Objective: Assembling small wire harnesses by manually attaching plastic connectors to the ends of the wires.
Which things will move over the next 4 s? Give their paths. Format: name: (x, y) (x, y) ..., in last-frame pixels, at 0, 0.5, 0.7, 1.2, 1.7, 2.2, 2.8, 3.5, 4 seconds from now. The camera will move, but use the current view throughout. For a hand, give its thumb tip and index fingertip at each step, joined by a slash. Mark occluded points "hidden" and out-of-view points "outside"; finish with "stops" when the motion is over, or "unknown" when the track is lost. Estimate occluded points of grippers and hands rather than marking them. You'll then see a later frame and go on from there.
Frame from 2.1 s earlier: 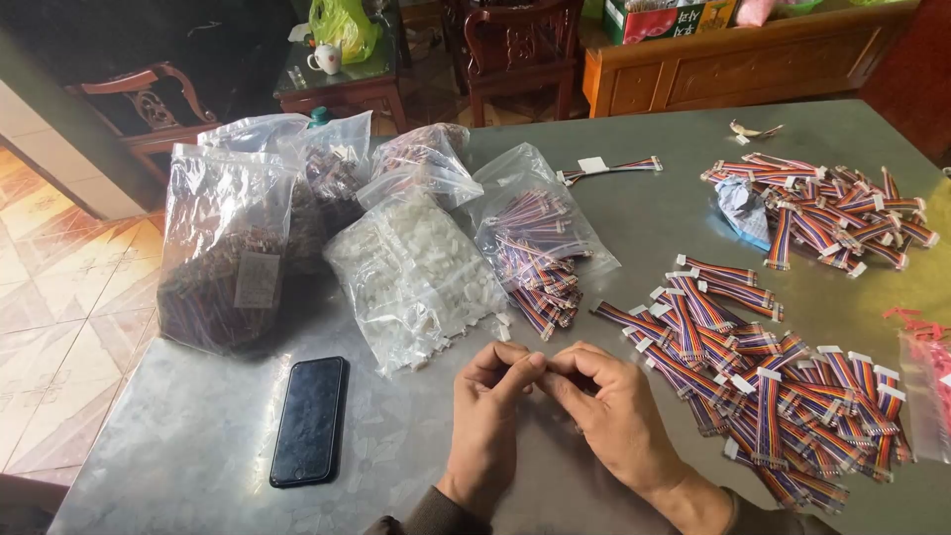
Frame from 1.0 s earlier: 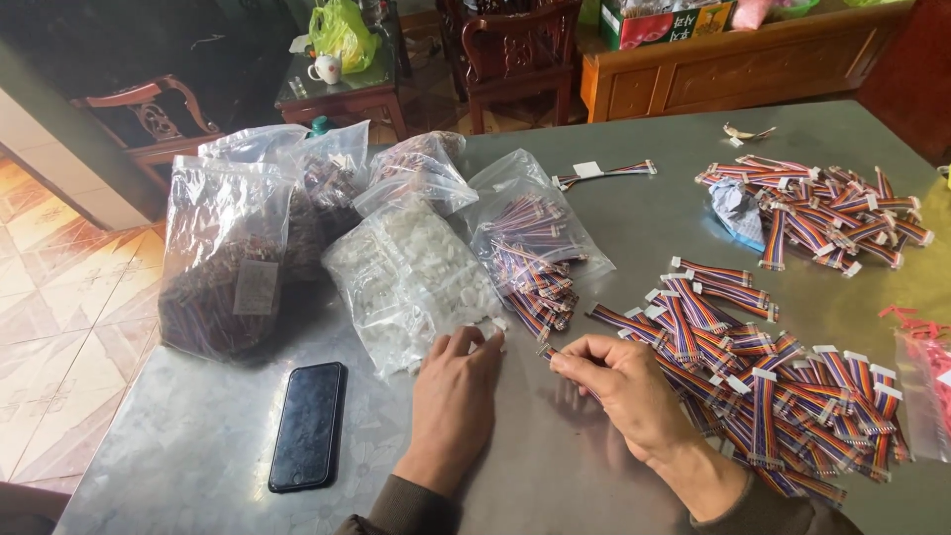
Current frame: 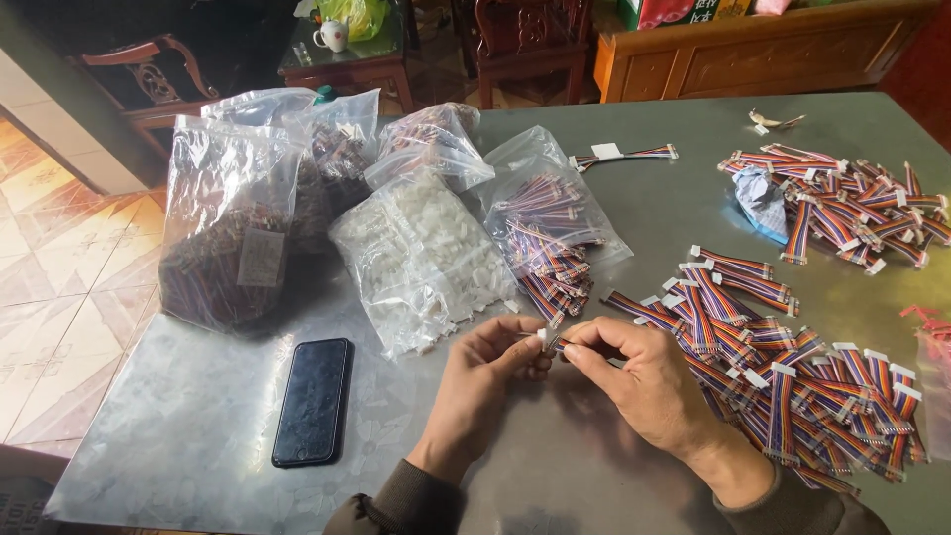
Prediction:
small white plastic connector: (544, 339) (547, 343) (549, 343) (553, 349) (560, 356) (558, 357) (555, 350) (554, 353) (552, 344)
left hand: (542, 338)/(546, 332) (543, 339)/(555, 333) (545, 340)/(555, 333) (549, 347)/(560, 336) (554, 362)/(561, 344) (550, 362)/(563, 345) (546, 356)/(559, 340) (545, 358)/(561, 343) (548, 338)/(556, 357)
right hand: (570, 348)/(564, 364) (567, 351)/(563, 366) (568, 351)/(569, 365) (568, 352)/(579, 380) (572, 362)/(577, 383) (566, 364)/(572, 375) (564, 363)/(567, 380) (569, 362)/(569, 377) (560, 359)/(559, 374)

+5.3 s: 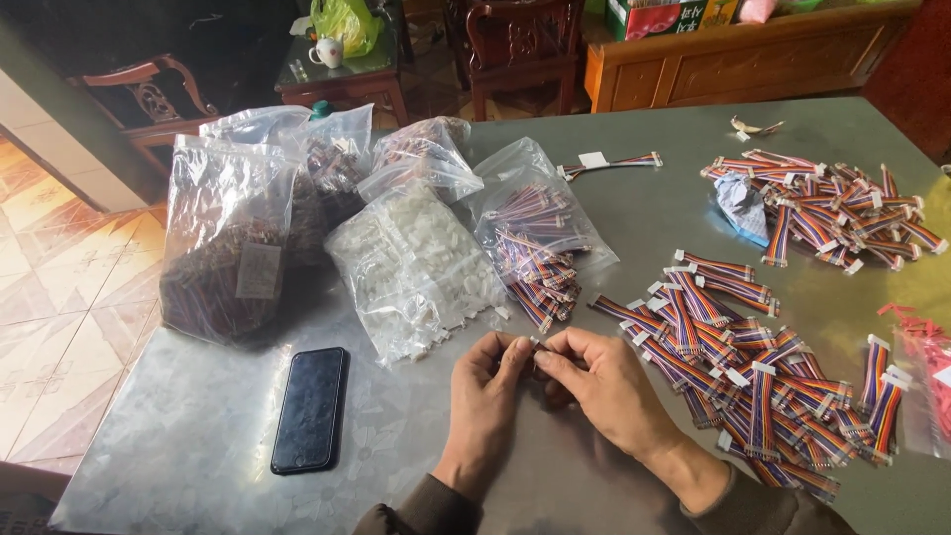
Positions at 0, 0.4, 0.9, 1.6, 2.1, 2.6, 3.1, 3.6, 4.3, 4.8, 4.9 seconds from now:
multicolored ribbon cable: (544, 351) (630, 345) hidden hidden hidden hidden hidden hidden hidden hidden hidden
small white plastic connector: (535, 343) (615, 344) hidden hidden hidden hidden hidden hidden hidden hidden hidden
multicolored ribbon cable: hidden hidden (521, 318) (551, 336) (559, 362) (554, 390) (566, 404) (531, 354) (550, 337) stops
left hand: (528, 340)/(532, 360) (513, 344)/(526, 341) (527, 341)/(532, 346) (556, 362)/(558, 379) (561, 388)/(561, 403) (539, 352)/(535, 358) (543, 359)/(535, 368) (526, 345)/(512, 366) (489, 350)/(493, 332) (497, 344)/(492, 352) (500, 347)/(498, 342)
right hand: (537, 355)/(539, 372) (615, 334)/(633, 321) (540, 343)/(539, 340) (541, 358)/(538, 357) (543, 349)/(554, 364) (533, 370)/(541, 382) (531, 380)/(554, 394) (526, 360)/(522, 365) (549, 341)/(556, 362) stops

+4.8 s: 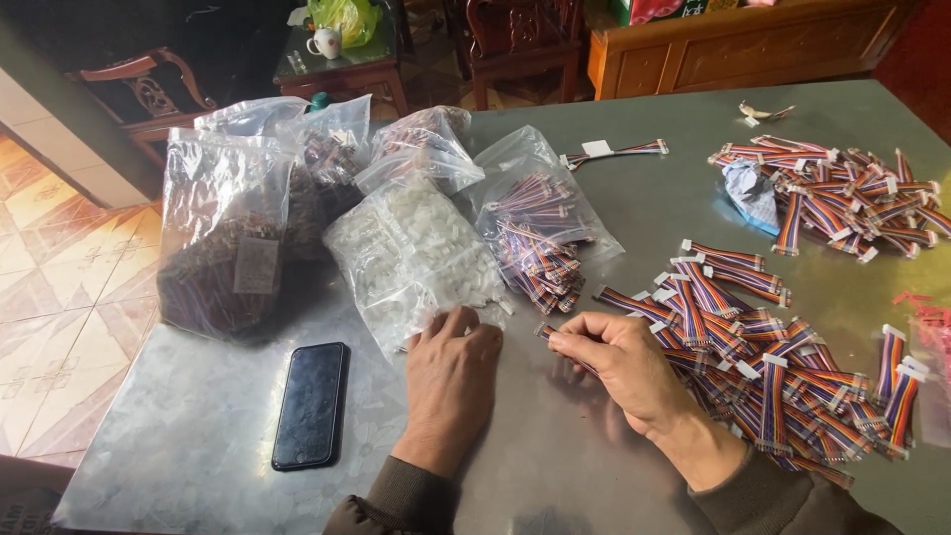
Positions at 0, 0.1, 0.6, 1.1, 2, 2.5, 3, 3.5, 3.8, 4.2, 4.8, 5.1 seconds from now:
multicolored ribbon cable: (554, 336) (552, 336) (540, 340) (545, 345) (551, 352) (549, 353) (546, 353) (551, 348) (546, 348) (545, 342) (569, 379) (547, 348)
small white plastic connector: hidden hidden (522, 335) (528, 340) (538, 350) (536, 351) (534, 351) (535, 345) (533, 339) stops
left hand: (500, 339)/(495, 347) (503, 343)/(501, 337) (518, 335)/(525, 322) (523, 338)/(533, 326) (534, 355)/(543, 339) (529, 351)/(541, 339) (529, 354)/(540, 337) (529, 350)/(538, 334) (527, 334)/(536, 344) (534, 335)/(541, 358) stops
right hand: (551, 339)/(558, 359) (550, 341)/(559, 360) (549, 343)/(546, 359) (548, 347)/(547, 361) (559, 356)/(568, 379) (550, 354)/(557, 372) (551, 355)/(546, 367) (544, 356)/(543, 364) (536, 354)/(536, 361) (541, 344)/(543, 365) (539, 349)/(534, 363) (538, 355)/(538, 360)

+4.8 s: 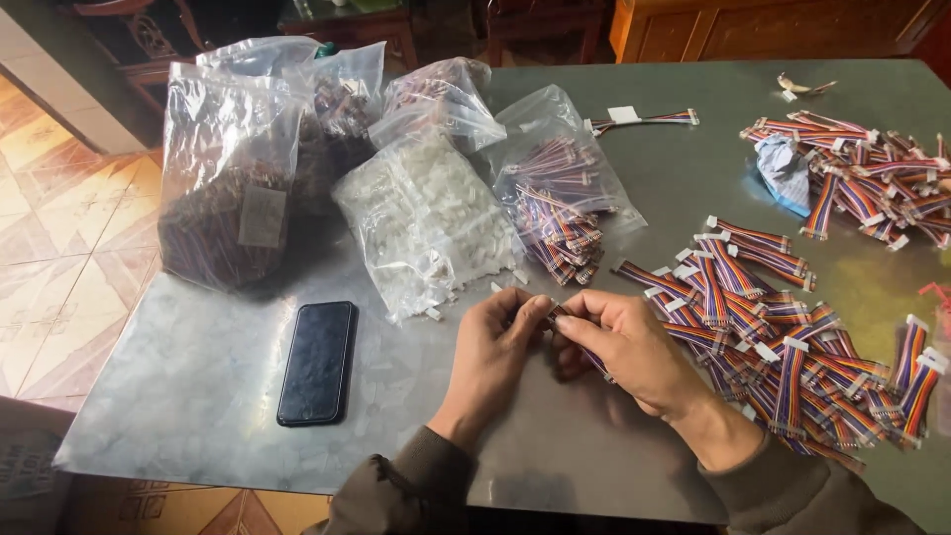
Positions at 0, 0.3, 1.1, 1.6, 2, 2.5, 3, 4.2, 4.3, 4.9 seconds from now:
multicolored ribbon cable: (585, 349) (565, 317) (564, 313) hidden hidden hidden hidden hidden hidden hidden
multicolored ribbon cable: hidden hidden hidden hidden (559, 263) (563, 270) (536, 288) (556, 304) (559, 305) (566, 324)
left hand: (547, 297)/(552, 322) (549, 296)/(551, 322) (545, 300)/(546, 332) (564, 324)/(563, 329) (547, 291)/(570, 315) (555, 298)/(543, 326) (522, 327)/(516, 336) (567, 341)/(545, 322) (571, 343)/(547, 315) (569, 365)/(547, 283)
right hand: (556, 318)/(550, 332) (555, 324)/(554, 329) (556, 320)/(557, 336) (579, 264)/(587, 227) (573, 309)/(563, 304) (563, 299)/(565, 283) (574, 294)/(571, 280) (554, 334)/(551, 342) stops

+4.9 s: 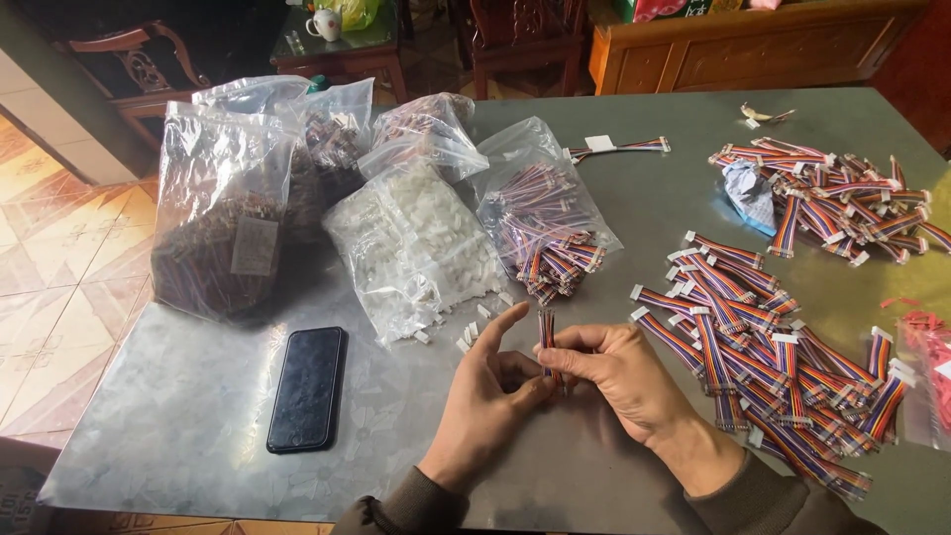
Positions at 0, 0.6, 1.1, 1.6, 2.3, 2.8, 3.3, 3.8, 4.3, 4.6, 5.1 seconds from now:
multicolored ribbon cable: (548, 343) (556, 350) (559, 358) (552, 384) (559, 350) (558, 331) (555, 377) (555, 397) (562, 401) (562, 398) (536, 349)
left hand: (551, 383)/(529, 304) (563, 370)/(540, 323) (563, 386)/(540, 306) (540, 350)/(533, 359) (563, 367)/(568, 385) (555, 364)/(564, 372) (546, 348)/(544, 348) (542, 352)/(544, 358) (551, 348)/(539, 369) (541, 349)/(535, 355) (530, 339)/(518, 359)
right hand: (537, 355)/(535, 360) (543, 348)/(556, 365) (550, 342)/(553, 354) (531, 358)/(540, 377) (553, 335)/(569, 359) (546, 350)/(551, 358) (542, 351)/(549, 364) (531, 369)/(546, 387) (536, 372)/(553, 387) (536, 361)/(552, 384) (527, 357)/(530, 366)

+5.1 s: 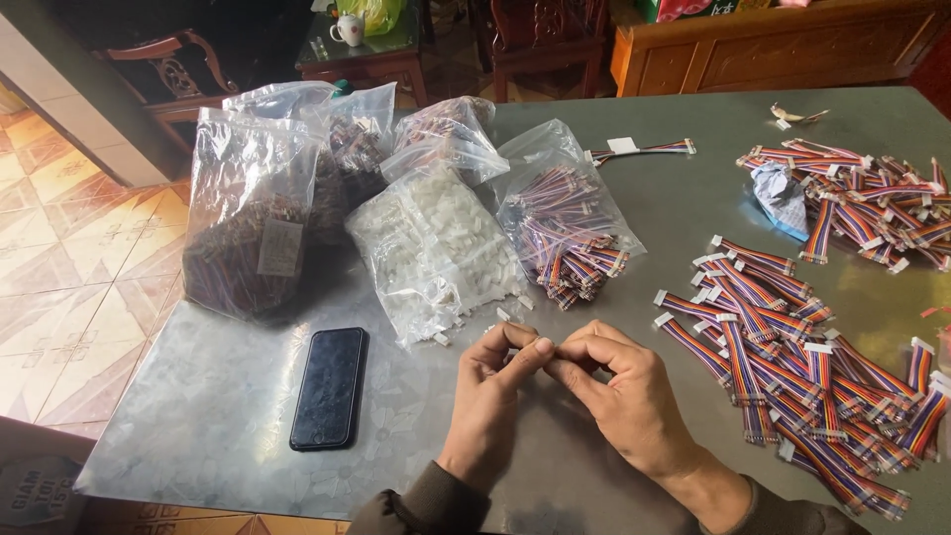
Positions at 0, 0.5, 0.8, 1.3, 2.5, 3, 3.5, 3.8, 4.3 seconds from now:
multicolored ribbon cable: (556, 354) (610, 345) (608, 348) (579, 330) (569, 346) (569, 346) (565, 347) stops
left hand: (550, 344)/(537, 363) (479, 338)/(485, 324) (481, 367)/(478, 334) (496, 361)/(491, 359) (543, 333)/(553, 326) (540, 336)/(553, 329) (542, 337)/(555, 331) (546, 339)/(557, 332) (544, 352)/(561, 339)
right hand: (547, 361)/(549, 371) (582, 319)/(582, 334) (577, 327)/(579, 338) (575, 334)/(587, 358) (565, 348)/(564, 364) (564, 348)/(565, 364) (564, 350)/(572, 369) stops

